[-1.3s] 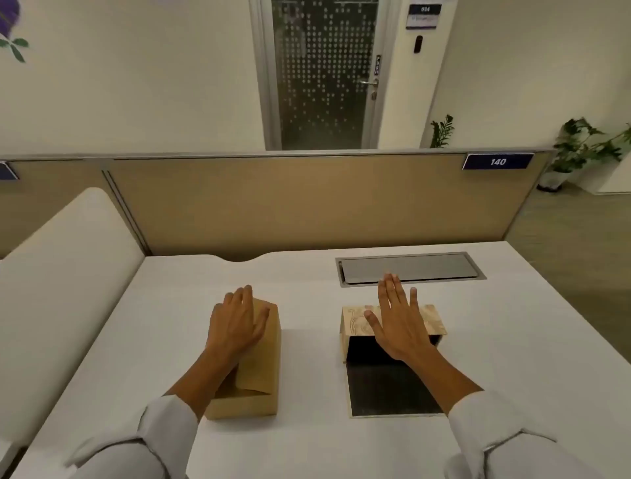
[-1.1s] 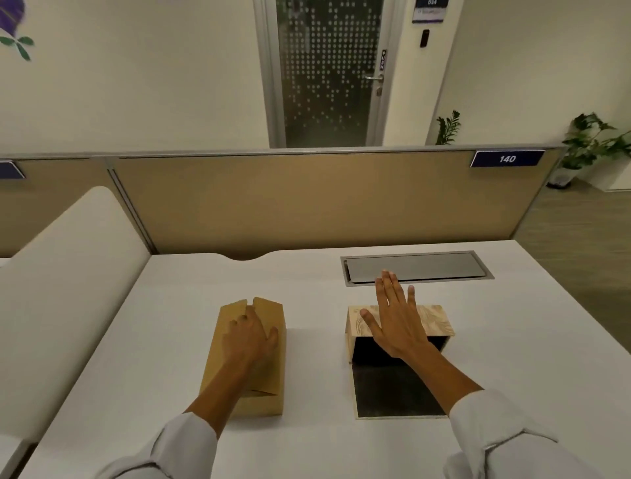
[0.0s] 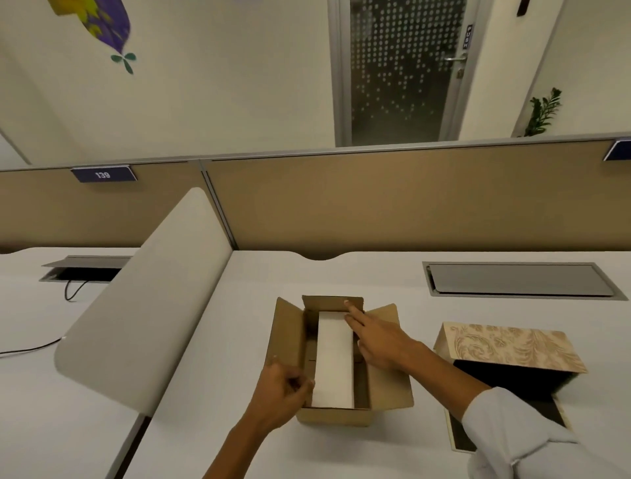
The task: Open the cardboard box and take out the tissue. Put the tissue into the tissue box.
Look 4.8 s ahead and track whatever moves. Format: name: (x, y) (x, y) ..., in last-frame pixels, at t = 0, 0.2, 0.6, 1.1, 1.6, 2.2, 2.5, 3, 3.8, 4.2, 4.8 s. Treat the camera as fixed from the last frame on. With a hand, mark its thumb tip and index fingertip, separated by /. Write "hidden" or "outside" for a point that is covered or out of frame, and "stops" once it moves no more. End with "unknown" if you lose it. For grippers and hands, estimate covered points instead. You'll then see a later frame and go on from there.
brown cardboard box: (337, 363) (334, 369) (334, 365) (330, 362) (332, 366) (324, 363) stops
stack of white tissues: (334, 359) (334, 359) (330, 359) (329, 360) (323, 353) (363, 367) (438, 422) (539, 443) (543, 419) (531, 415) (521, 413)
left hand: (313, 381)/(305, 397) (326, 431)/(307, 384) (322, 419)/(306, 408) (316, 410)/(307, 397) (316, 415)/(304, 393) (286, 304)/(318, 335) (371, 322)/(377, 344) (486, 401)/(460, 390) (503, 380)/(494, 389) (488, 376)/(482, 383) (475, 383)/(453, 396)
right hand: (359, 341)/(344, 311) (355, 326)/(346, 296) (329, 342)/(348, 323) (321, 353)/(343, 354) (308, 351)/(329, 348) (357, 360)/(344, 345) (426, 417)/(399, 397) (605, 452)/(546, 427) (552, 392)/(544, 393) (541, 392)/(539, 393) (539, 393)/(538, 391)

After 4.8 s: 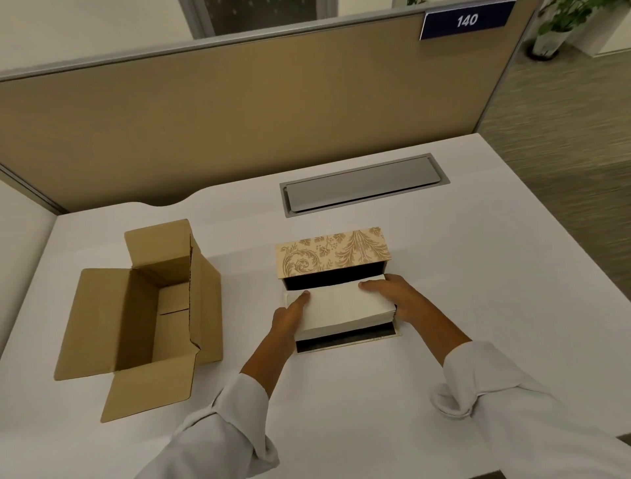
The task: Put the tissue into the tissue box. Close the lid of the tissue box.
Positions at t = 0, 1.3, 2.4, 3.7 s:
stack of white tissues: (341, 308) (339, 306) (345, 324) hidden
beige floral tissue box: (333, 265) (329, 266) (338, 293) (338, 320)
left hand: (307, 293)/(298, 307) (322, 313)/(293, 308) (312, 322)/(272, 315) (334, 383)/(323, 333)
right hand: (358, 286)/(365, 282) (317, 245)/(334, 243) (328, 269)/(342, 277) (338, 325)/(350, 332)

